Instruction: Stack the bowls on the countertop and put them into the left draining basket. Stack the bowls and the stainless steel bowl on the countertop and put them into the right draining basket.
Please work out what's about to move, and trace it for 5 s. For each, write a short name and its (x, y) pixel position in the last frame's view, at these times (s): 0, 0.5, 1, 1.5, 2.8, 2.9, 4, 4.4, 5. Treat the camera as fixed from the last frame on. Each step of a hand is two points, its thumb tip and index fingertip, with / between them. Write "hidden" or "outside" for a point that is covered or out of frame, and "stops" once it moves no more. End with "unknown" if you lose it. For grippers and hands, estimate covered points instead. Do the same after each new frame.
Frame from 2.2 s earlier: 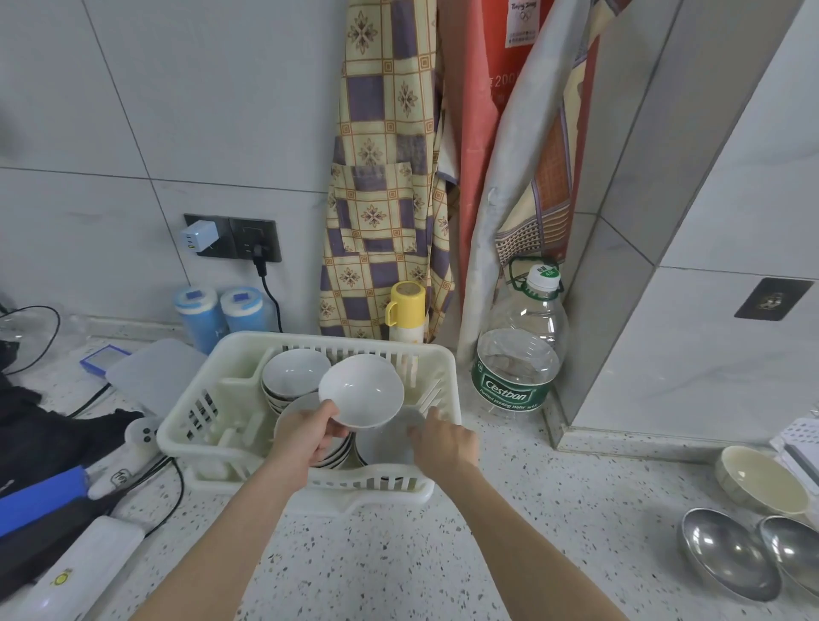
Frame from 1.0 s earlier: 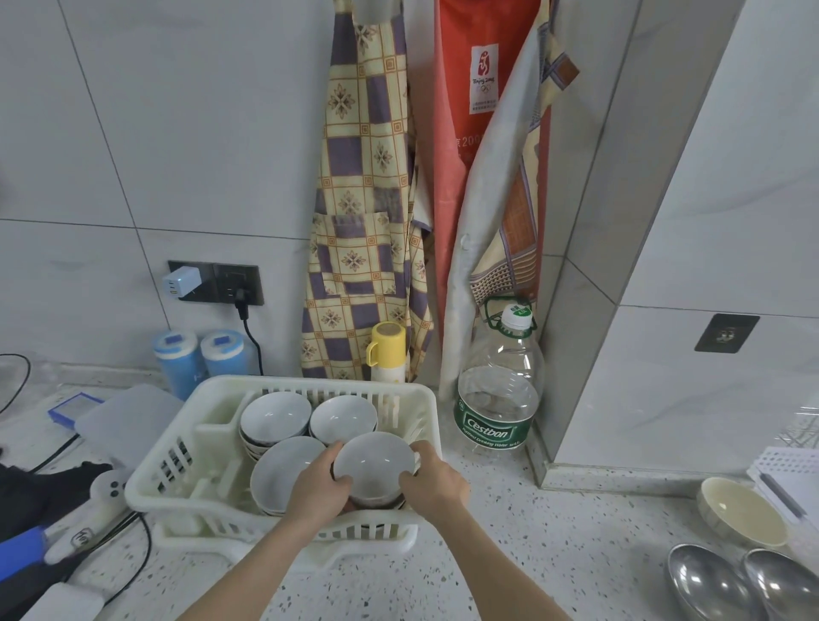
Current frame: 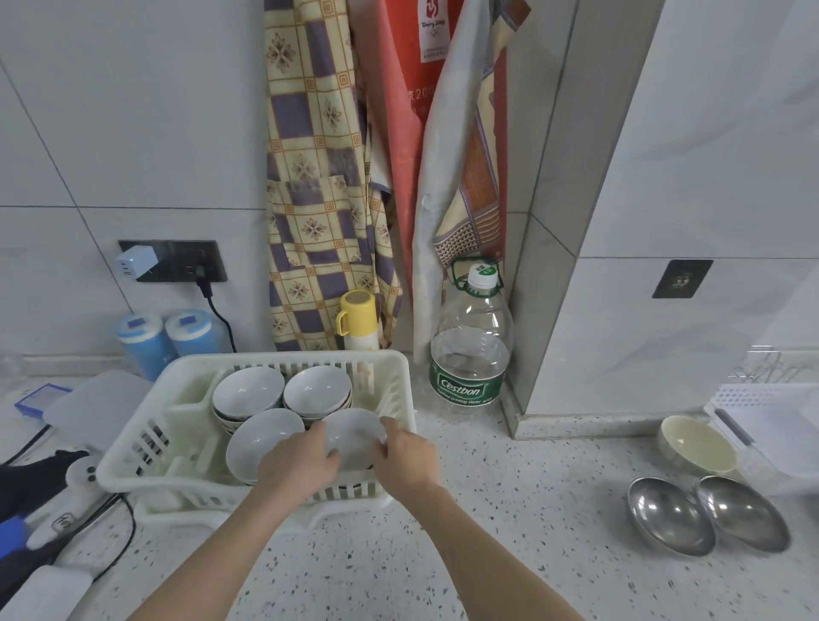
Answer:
shallow white ceramic bowl: (351, 438) (331, 436) (331, 436) hidden hidden hidden hidden hidden hidden
deep white ceramic bowl: hidden outside outside outside outside outside (766, 420) (764, 416) (768, 402)
deep white ceramic bowl: hidden hidden outside outside outside outside (768, 413) (757, 416) (791, 431)
left hand: (335, 442)/(325, 426) (457, 476)/(453, 484) (726, 563)/(728, 571) outside outside outside (756, 438)/(758, 435) (755, 434)/(756, 434) (763, 421)/(763, 423)
right hand: (380, 435)/(381, 419) (528, 493)/(516, 467) (812, 550)/(792, 528) outside outside outside (793, 422)/(783, 420) (781, 428)/(766, 424) outside/(799, 412)

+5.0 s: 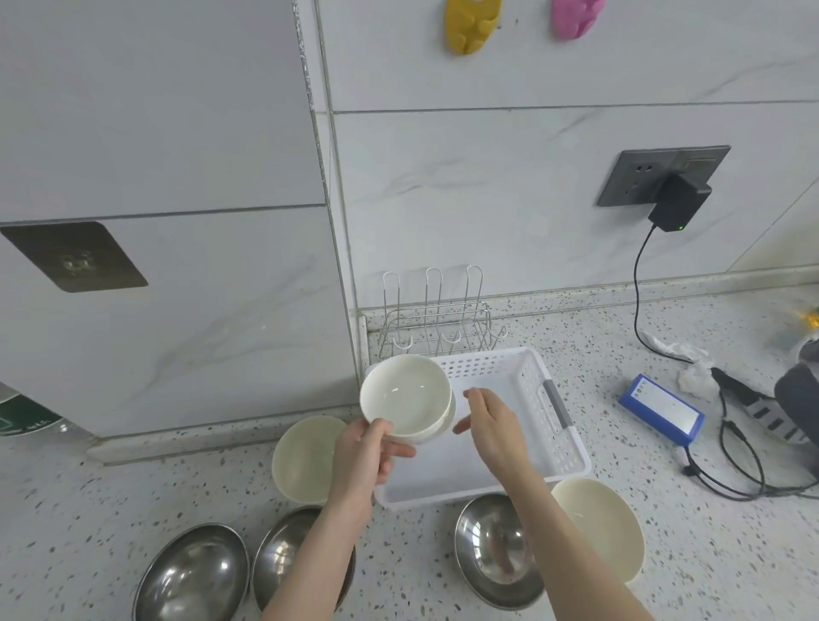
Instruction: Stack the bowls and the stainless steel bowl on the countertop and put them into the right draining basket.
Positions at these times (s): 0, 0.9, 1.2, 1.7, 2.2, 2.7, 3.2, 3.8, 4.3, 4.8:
cream striped bowl: (310, 458) (310, 458) (310, 458) (310, 458) (310, 458) (310, 458) (317, 453) (312, 439) (398, 456) (456, 428)
cream striped bowl: (599, 528) (599, 528) (599, 528) (599, 528) (599, 528) (599, 528) (599, 528) (599, 528) (597, 533) (638, 525)
left hand: (385, 427)/(394, 425) (398, 405)/(383, 387) (396, 403)/(382, 389) (397, 402)/(382, 389) (384, 406)/(379, 400) (281, 473)/(274, 467) (280, 495)/(290, 489) (287, 479)/(295, 476) (381, 503)/(388, 505) (446, 475)/(449, 472)
right hand: (474, 392)/(459, 399) (455, 402)/(450, 383) (454, 404)/(447, 391) (453, 400)/(444, 397) (460, 400)/(467, 389) (501, 490)/(490, 485) (530, 531)/(516, 526) (599, 568)/(591, 607) (622, 580)/(611, 573) (691, 547)/(669, 555)

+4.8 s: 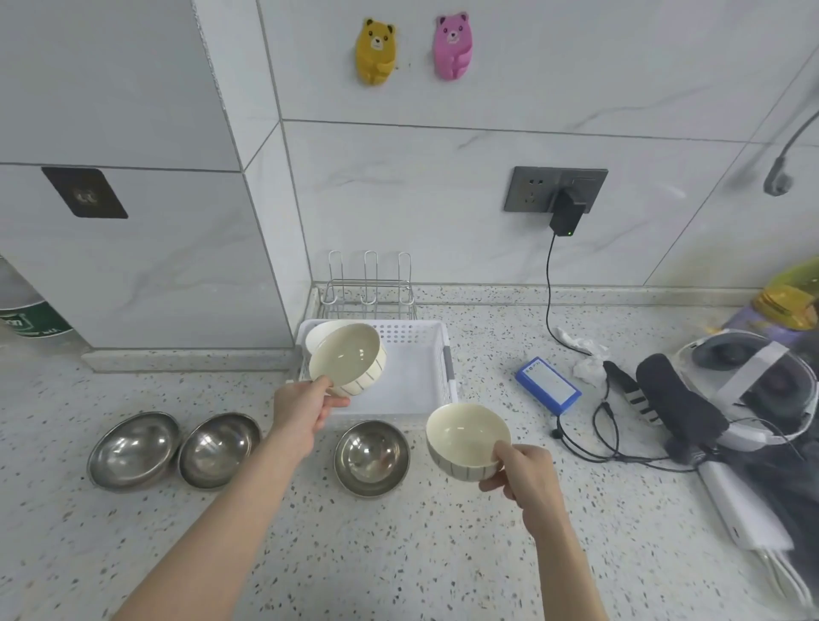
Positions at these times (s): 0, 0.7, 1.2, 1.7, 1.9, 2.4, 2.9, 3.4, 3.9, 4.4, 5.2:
cream striped bowl: (347, 359) (340, 326) (344, 330) (355, 336) (371, 337) (408, 338) (411, 343) stops
cream striped bowl: (467, 440) (431, 343) (410, 354) (414, 353) (418, 351) (414, 361) (410, 372) stops
left hand: (329, 388)/(334, 388) (320, 350)/(327, 351) (323, 349)/(325, 343) (332, 353)/(332, 347) (348, 352)/(347, 348) (384, 347)/(379, 345) (382, 343)/(388, 327) (386, 352)/(394, 326) (353, 365)/(355, 352) (254, 476)/(265, 491) (218, 492)/(224, 477)
right hand: (500, 458)/(489, 467) (448, 361)/(442, 365) (418, 375)/(417, 376) (415, 373)/(412, 376) (426, 365)/(430, 363) (430, 346)/(431, 345) (431, 348)/(431, 352) (435, 353)/(434, 357) (427, 360)/(424, 378) (419, 433)/(419, 429) (389, 488)/(409, 471)

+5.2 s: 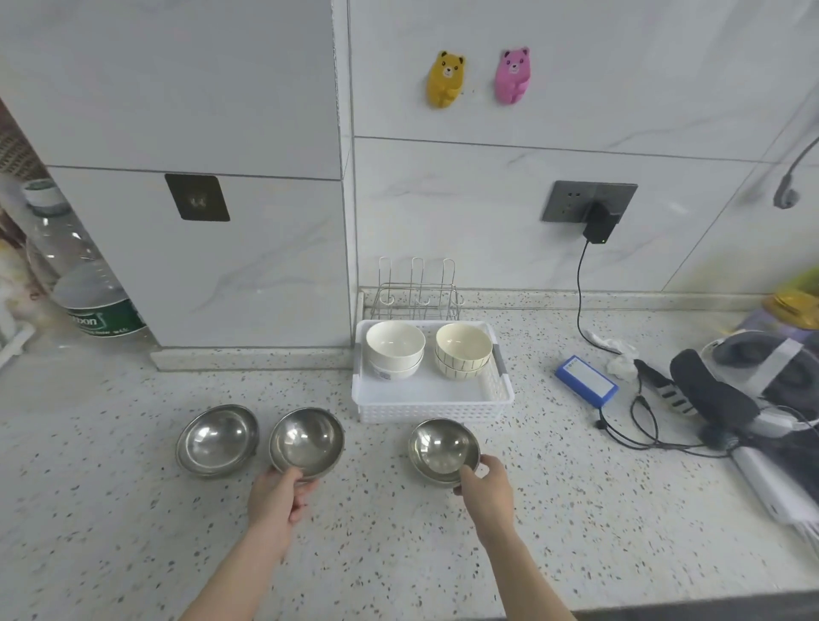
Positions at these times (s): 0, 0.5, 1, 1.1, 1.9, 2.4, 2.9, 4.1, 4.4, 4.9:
stainless steel bowl: (306, 443) (345, 412) (395, 382) (397, 378) (402, 377) (399, 383) (401, 384) stops
stainless steel bowl: (443, 451) (470, 436) (493, 387) (483, 389) (468, 388) (463, 393) (482, 393) stops
left hand: (300, 477)/(302, 465) (319, 438)/(329, 434) (368, 389)/(376, 398) (371, 387)/(377, 395) (381, 382)/(384, 391) (375, 378)/(377, 387) (377, 378)/(376, 393) (366, 378)/(370, 381) (359, 376)/(364, 377) (203, 426)/(186, 401)
right hand: (462, 471)/(475, 457) (491, 457)/(506, 441) (520, 390)/(520, 390) (516, 382)/(512, 394) (492, 366)/(486, 376) (493, 361)/(499, 358) (432, 373)/(428, 363) (416, 379)/(423, 382) (426, 369)/(420, 362) (286, 437)/(284, 413)

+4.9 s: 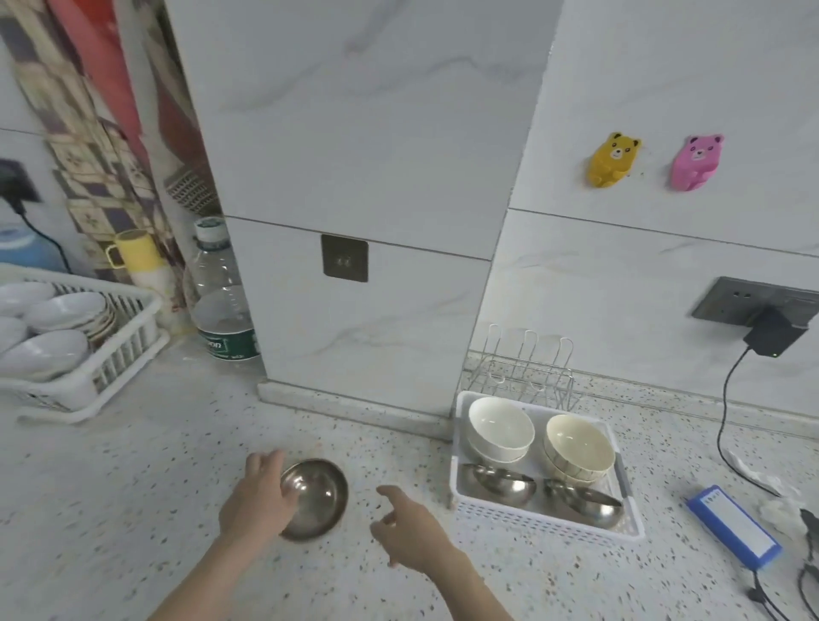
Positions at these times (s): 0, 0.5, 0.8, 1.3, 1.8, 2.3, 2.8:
stainless steel bowl: (311, 498) (311, 490) (344, 465) (483, 440) (514, 448) (506, 462) (505, 463)
left hand: (295, 480)/(283, 448) (283, 500)/(279, 483) (318, 464)/(313, 453) (452, 413)/(456, 435) (499, 417)/(487, 436) (489, 447)/(480, 452) (470, 447)/(466, 442)
right hand: (378, 521)/(375, 486) (337, 519)/(343, 479) (364, 485)/(370, 452) (505, 429)/(509, 430) (540, 418)/(536, 440) (526, 446)/(527, 456) (538, 458)/(552, 442)

